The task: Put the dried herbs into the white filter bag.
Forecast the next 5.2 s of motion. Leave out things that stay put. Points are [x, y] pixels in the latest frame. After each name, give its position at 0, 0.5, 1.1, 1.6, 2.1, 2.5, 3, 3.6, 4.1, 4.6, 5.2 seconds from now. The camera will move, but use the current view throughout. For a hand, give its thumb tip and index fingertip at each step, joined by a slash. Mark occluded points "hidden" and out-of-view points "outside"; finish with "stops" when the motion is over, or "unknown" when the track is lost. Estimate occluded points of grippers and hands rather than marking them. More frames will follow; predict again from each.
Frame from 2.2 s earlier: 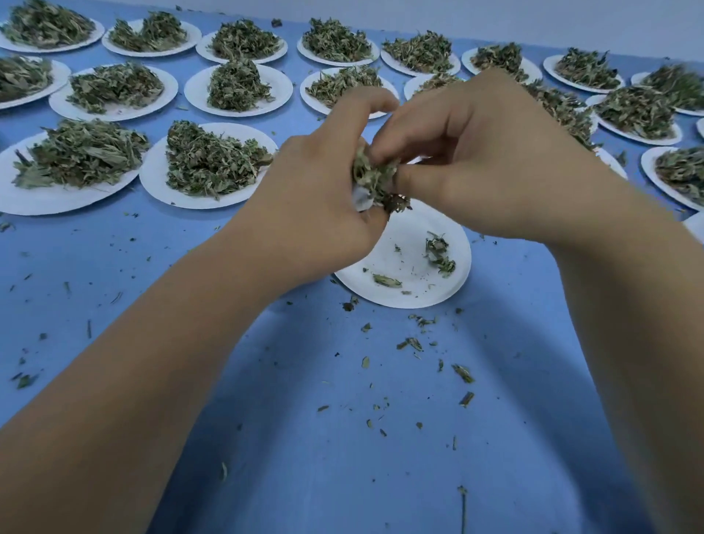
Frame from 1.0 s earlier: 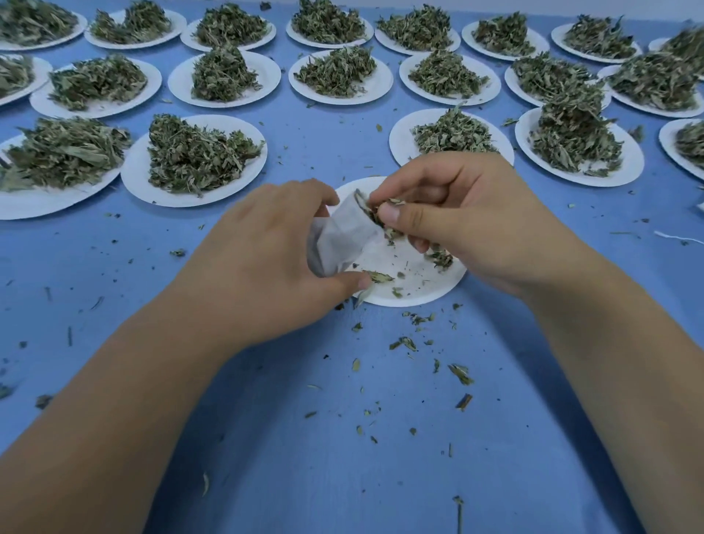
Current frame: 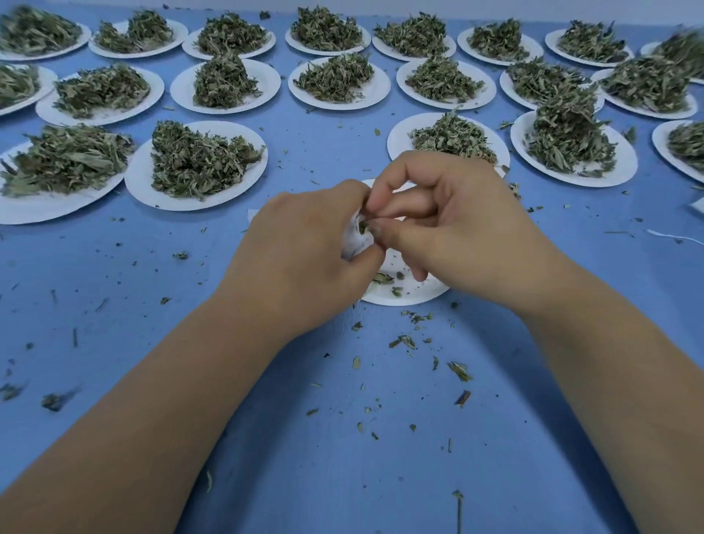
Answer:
white filter bag: [355, 235] [346, 226] [350, 229] [354, 201] [344, 209] [338, 203] [323, 216] [275, 162] [314, 186] stops
small bunch of dried herbs: [363, 225] [346, 215] hidden hidden hidden hidden hidden hidden hidden hidden hidden
dried herb scraps: [431, 254] [431, 254] [431, 254] [431, 254] [431, 254] [431, 254] [431, 254] [431, 254] [373, 273] [375, 284] [373, 280]
left hand: [372, 236]/[360, 229] [385, 233]/[365, 142] [328, 173]/[308, 215] [326, 184]/[322, 227] [315, 162]/[302, 220] [327, 148]/[317, 203] [358, 273]/[351, 113] [300, 188]/[271, 130] [311, 212]/[293, 150] [308, 223]/[299, 163] [305, 217]/[301, 167]
right hand: [381, 226]/[381, 218] [385, 241]/[348, 226] [351, 239]/[345, 225] [342, 240]/[342, 234] [342, 224]/[379, 214] [340, 224]/[348, 216] [346, 263]/[360, 254] [429, 176]/[402, 176] [327, 286]/[327, 242] [330, 289]/[340, 257] [340, 291]/[359, 264]

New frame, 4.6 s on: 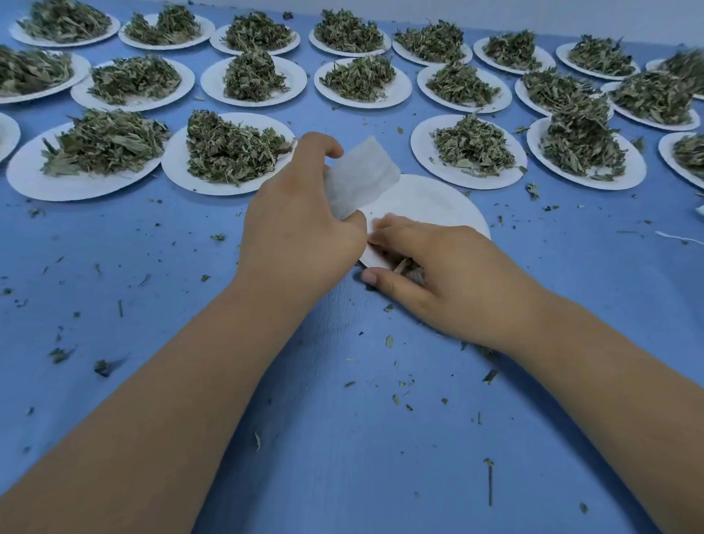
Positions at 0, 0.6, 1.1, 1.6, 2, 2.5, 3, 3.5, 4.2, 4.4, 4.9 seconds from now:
white filter bag: [357, 179] [356, 177] [358, 179] [366, 179] [344, 168] [348, 177] [337, 164] [334, 161] [336, 167] [344, 164] [348, 177]
dried herb scraps: [408, 268] [407, 264] [420, 273] [436, 123] [405, 87] [383, 104] [352, 104] [338, 124] hidden hidden hidden
left hand: [347, 208]/[340, 151] [343, 203]/[341, 156] [347, 205]/[345, 162] [366, 200]/[364, 160] [356, 177]/[353, 165] [368, 188]/[346, 159] [393, 171]/[351, 116] [384, 170]/[364, 142] [371, 180]/[350, 70] [370, 180]/[359, 55] [376, 190]/[309, 40]
right hand: [365, 272]/[370, 244] [374, 274]/[388, 251] [380, 260]/[426, 275] [440, 38]/[445, 59] [418, 15]/[397, 35] [388, 15]/[368, 39] outside/[351, 14] [388, 25]/outside [381, 134]/[345, 131] [364, 90]/[358, 74] [373, 142]/[317, 122]

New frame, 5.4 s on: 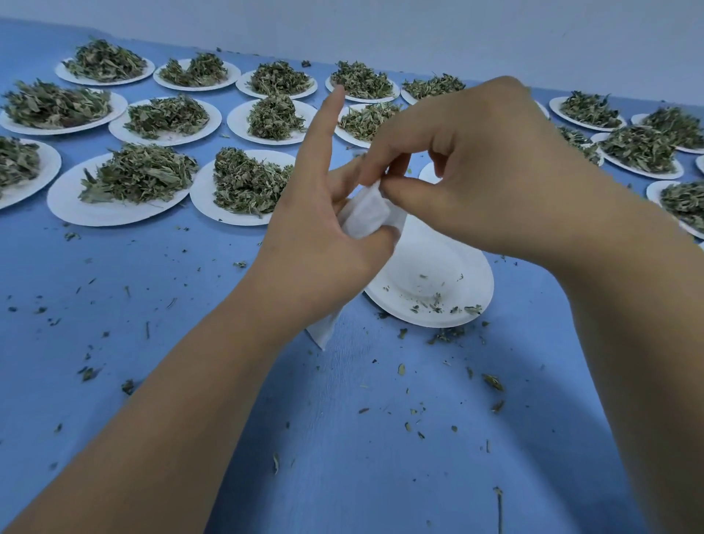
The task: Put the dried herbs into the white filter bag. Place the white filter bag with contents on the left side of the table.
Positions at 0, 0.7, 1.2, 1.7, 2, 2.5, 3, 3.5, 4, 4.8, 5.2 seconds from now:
white filter bag: [368, 217] [367, 215] [372, 217] [372, 225] [374, 227] [377, 227] [374, 221] [371, 227] [335, 241] [128, 172] outside
left hand: [387, 221]/[331, 106] [384, 230]/[359, 116] [421, 230]/[373, 107] [415, 242]/[386, 116] [419, 242]/[392, 113] [420, 245]/[380, 104] [411, 237]/[365, 102] [414, 244]/[380, 102] [355, 228]/[366, 192] [121, 176]/[121, 148] outside
right hand: [393, 185]/[368, 193] [394, 191]/[394, 173] [457, 216]/[401, 178] [441, 248]/[412, 207] [447, 244]/[413, 202] [405, 158]/[396, 141] [402, 181]/[385, 178] [410, 205]/[384, 216] [378, 273]/[380, 237] [92, 236]/[107, 160] outside

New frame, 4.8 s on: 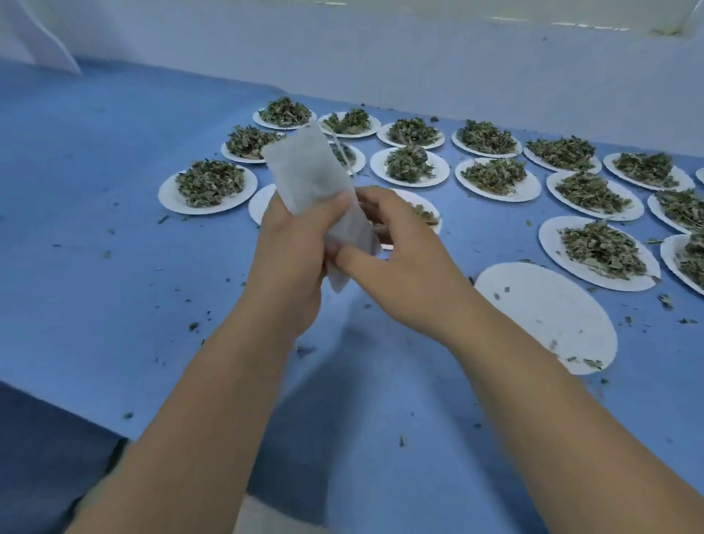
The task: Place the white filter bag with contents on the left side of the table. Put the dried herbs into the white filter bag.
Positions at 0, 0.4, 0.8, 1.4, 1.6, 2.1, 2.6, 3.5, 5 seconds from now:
white filter bag: [321, 198] [138, 166] [102, 140] [81, 166] [86, 167] [86, 167] [86, 167] hidden hidden
paper plate of dried herbs: [416, 214] [416, 214] [416, 214] [416, 214] [416, 214] [416, 214] [416, 214] [511, 258] [506, 313]
left hand: [340, 204]/[337, 185] [123, 160]/[154, 160] [26, 182]/[44, 182] [54, 187]/[70, 189] [63, 190]/[71, 189] [304, 187]/[310, 176] [341, 226]/[343, 220] [451, 245]/[443, 238] outside
right hand: [326, 241]/[338, 193] [141, 197]/[160, 189] [89, 163]/[103, 162] [89, 173]/[98, 170] [100, 150]/[126, 142] [331, 164]/[337, 159] [449, 208]/[455, 187] [587, 251]/[585, 228] outside

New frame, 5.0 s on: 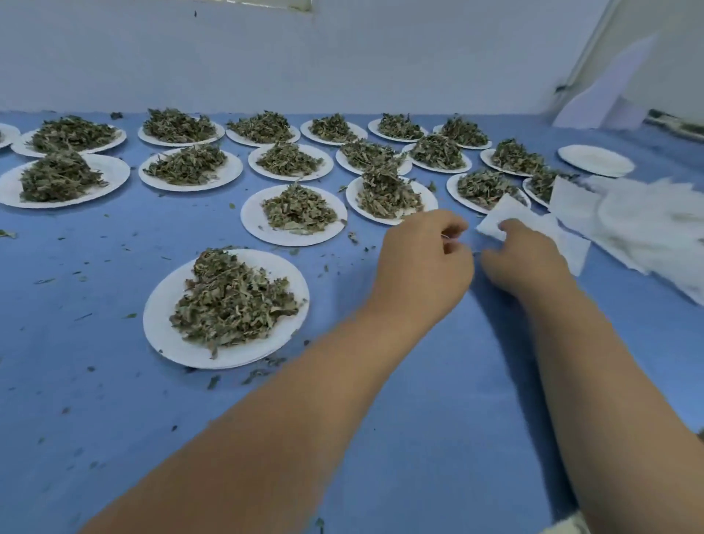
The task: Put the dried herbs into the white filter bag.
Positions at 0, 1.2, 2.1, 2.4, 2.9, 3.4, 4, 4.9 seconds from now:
white filter bag: [533, 229] [389, 164] [110, 259] [107, 263] [99, 259] [126, 261] [110, 271] [147, 283]
left hand: [444, 248]/[462, 229] [376, 160]/[399, 190] [108, 250]/[110, 258] [120, 259]/[109, 258] [126, 255]/[119, 232] [132, 251]/[145, 235] [136, 271]/[142, 259] [158, 304]/[159, 230]
right hand: [492, 252]/[495, 233] [404, 225]/[397, 201] [156, 250]/[135, 237] [157, 256]/[144, 255] [160, 277]/[133, 263] [170, 260]/[164, 252] [159, 256]/[141, 250] [168, 309]/[158, 312]

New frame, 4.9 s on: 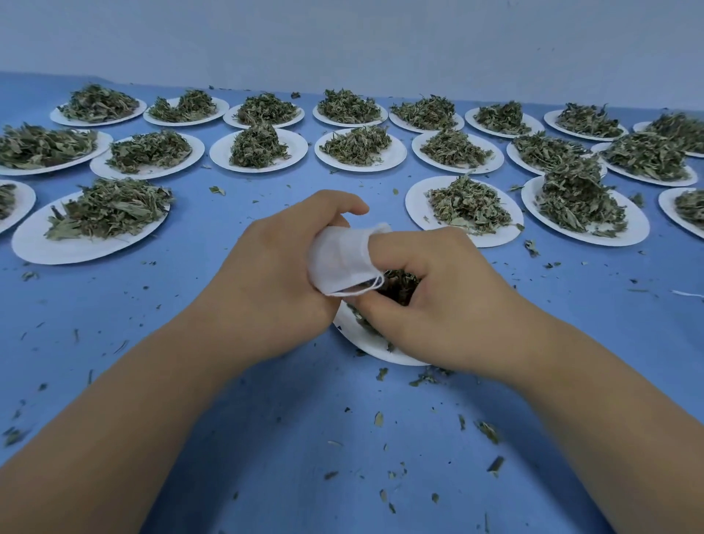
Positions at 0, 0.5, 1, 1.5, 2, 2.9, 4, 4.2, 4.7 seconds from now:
white filter bag: [343, 260] [334, 262] [336, 255] [347, 258] [340, 253] [349, 262] [364, 276] [366, 280] [368, 256]
clump of dried herbs: hidden hidden [407, 287] [416, 277] [418, 264] [415, 252] [404, 261] [398, 262] [394, 249]
left hand: [342, 281]/[366, 209] [345, 287]/[370, 219] [345, 279]/[352, 222] [340, 285]/[358, 226] [308, 275]/[338, 224] [324, 280]/[357, 228] [356, 299]/[383, 228] [369, 299]/[391, 230] [377, 273]/[401, 210]
right hand: [359, 290]/[350, 291] [364, 292]/[341, 298] [404, 300]/[388, 276] [408, 303]/[387, 268] [420, 273]/[403, 251] [426, 247]/[413, 237] [389, 272]/[396, 245] [381, 266]/[387, 263] [398, 265]/[372, 244]

